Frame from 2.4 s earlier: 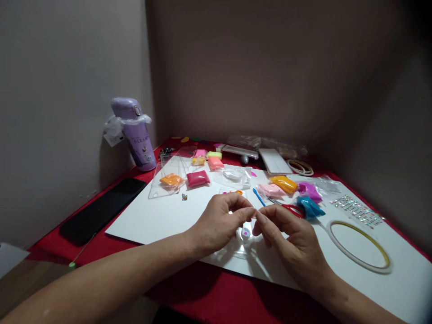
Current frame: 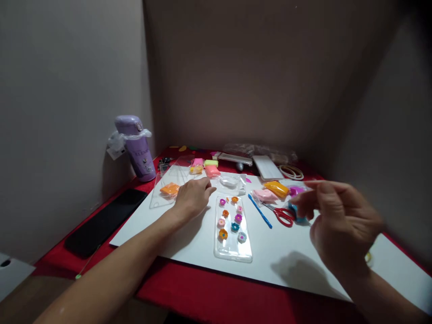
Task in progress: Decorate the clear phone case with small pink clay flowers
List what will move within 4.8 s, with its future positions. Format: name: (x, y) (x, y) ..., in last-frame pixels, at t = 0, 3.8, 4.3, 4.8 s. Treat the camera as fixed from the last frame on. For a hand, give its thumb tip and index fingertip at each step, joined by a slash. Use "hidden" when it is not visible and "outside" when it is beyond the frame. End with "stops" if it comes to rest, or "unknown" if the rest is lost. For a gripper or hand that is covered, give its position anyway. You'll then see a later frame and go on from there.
thin white tape roll with yellow core: (367, 257) (263, 281) (266, 223) (267, 227)
left hand: (211, 187)/(209, 193) (249, 258)/(253, 262) (239, 190)/(242, 192) (248, 194)/(250, 191)
right hand: (319, 185)/(308, 186) (264, 241)/(273, 275) (254, 186)/(263, 205) (257, 192)/(266, 210)

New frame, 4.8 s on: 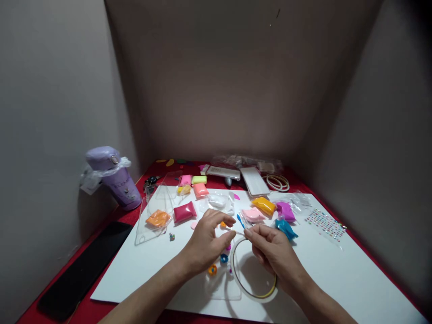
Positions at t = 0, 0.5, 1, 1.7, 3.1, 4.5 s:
thin white tape roll with yellow core: (254, 267) (255, 265) (255, 257) (255, 259) (272, 250) (270, 269)
left hand: (234, 232)/(236, 229) (214, 207)/(214, 221) (234, 233)/(228, 241) (209, 214)/(212, 217) (205, 212)/(207, 220) (238, 244)/(247, 240)
right hand: (243, 227)/(253, 244) (248, 228)/(256, 244) (254, 225)/(255, 237) (256, 225)/(257, 240) (261, 220)/(264, 242) (236, 248)/(255, 297)

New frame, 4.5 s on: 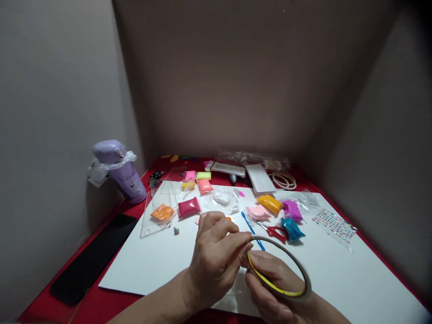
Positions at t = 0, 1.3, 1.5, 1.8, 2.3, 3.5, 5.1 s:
left hand: (244, 241)/(255, 237) (245, 242)/(251, 245) (243, 240)/(251, 245) (242, 240)/(249, 244) (242, 241)/(251, 243) (244, 247)/(252, 244) (241, 246)/(250, 247)
right hand: (242, 245)/(260, 294) (244, 244)/(267, 312) (246, 245)/(263, 314) (245, 245)/(264, 307) (241, 251)/(262, 307) (244, 266)/(248, 285) (241, 255)/(244, 280)

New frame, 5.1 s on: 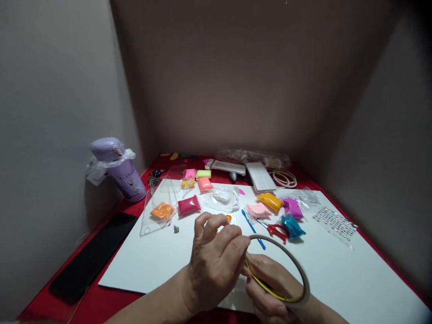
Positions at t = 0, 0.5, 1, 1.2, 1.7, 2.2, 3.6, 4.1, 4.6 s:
thin white tape roll with yellow core: (277, 270) (273, 272) (275, 276) (277, 274) (276, 272) (273, 277) (273, 280) (276, 270) (281, 254)
left hand: (241, 243)/(250, 245) (241, 244)/(248, 244) (243, 249)/(247, 249) (243, 250)/(246, 252) (240, 245)/(246, 245) (243, 249)/(248, 245) (242, 251)/(246, 248) (246, 255)/(249, 254) (196, 199)/(199, 206)
right hand: (241, 253)/(244, 278) (243, 253)/(244, 285) (242, 280)/(247, 290) (242, 262)/(259, 299) (242, 250)/(243, 282) (236, 270)/(226, 262) unknown

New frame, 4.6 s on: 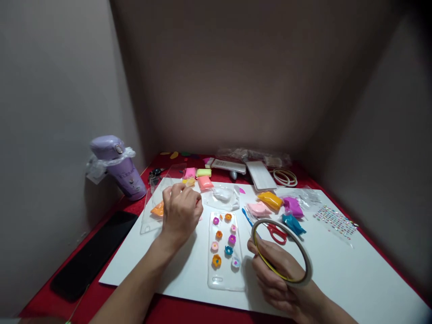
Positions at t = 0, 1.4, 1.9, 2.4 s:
thin white tape roll with yellow core: (281, 252) (280, 250) (280, 261) (278, 263)
left hand: (197, 198)/(199, 204) (285, 275)/(296, 282) (287, 280)/(291, 292) (284, 291)/(291, 299)
right hand: (253, 237)/(255, 256) (255, 250)/(262, 261) (251, 259)/(253, 257) unknown

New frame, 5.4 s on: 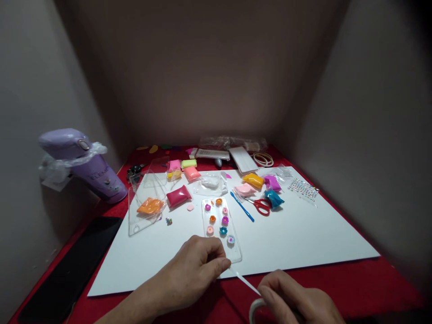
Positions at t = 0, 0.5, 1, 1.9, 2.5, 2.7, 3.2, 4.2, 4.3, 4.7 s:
left hand: (229, 262)/(217, 273) (227, 254)/(221, 268) (210, 239)/(214, 247) (210, 258)/(217, 271) (209, 264)/(213, 274) (205, 269)/(215, 274) (206, 276)/(215, 273) (201, 262)/(211, 271) (202, 260)/(212, 265) (206, 263)/(226, 250)

